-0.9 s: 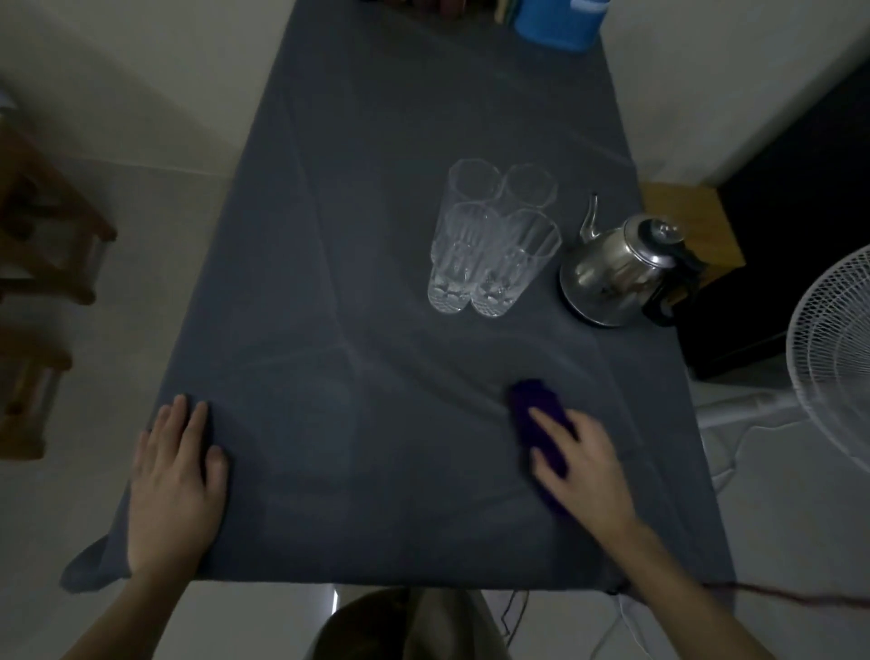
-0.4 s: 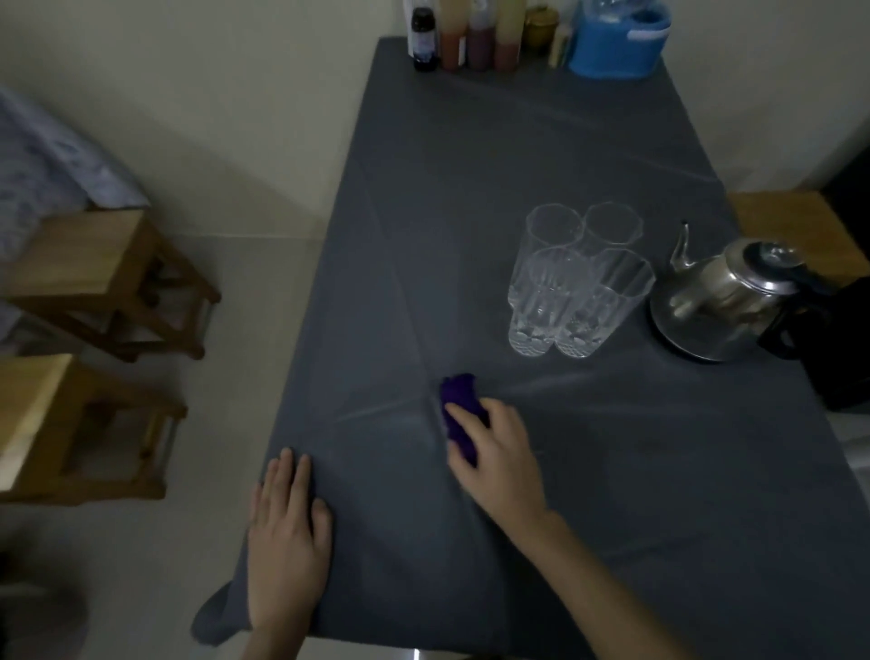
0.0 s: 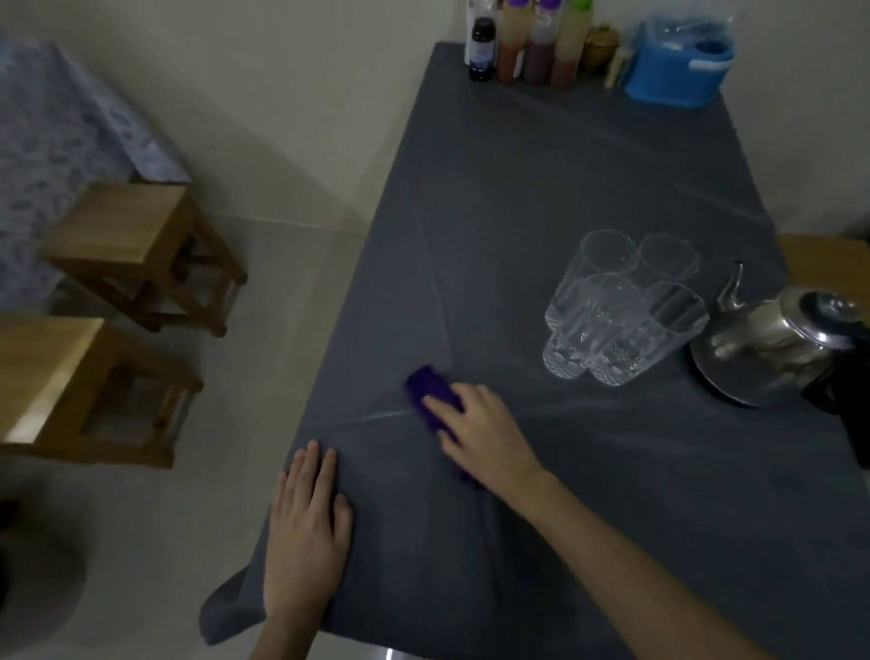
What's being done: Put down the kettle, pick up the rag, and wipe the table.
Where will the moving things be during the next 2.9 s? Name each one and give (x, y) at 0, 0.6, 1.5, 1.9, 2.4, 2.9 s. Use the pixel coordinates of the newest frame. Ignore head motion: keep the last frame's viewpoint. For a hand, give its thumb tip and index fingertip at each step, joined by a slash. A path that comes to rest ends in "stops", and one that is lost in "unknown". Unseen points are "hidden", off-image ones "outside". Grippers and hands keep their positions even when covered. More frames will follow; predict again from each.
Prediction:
purple rag: (436, 403) (347, 387) (405, 446) (656, 488) (533, 519) (844, 614)
left hand: (344, 496)/(332, 456) (343, 494)/(331, 454) (342, 496)/(327, 454) (343, 490)/(324, 448) (470, 513)/(473, 471) (564, 525)/(552, 463)
right hand: (446, 439)/(434, 404) (354, 415)/(342, 385) (411, 481)/(399, 443) (648, 501)/(649, 461) (540, 558)/(527, 510) (827, 624)/(835, 589)

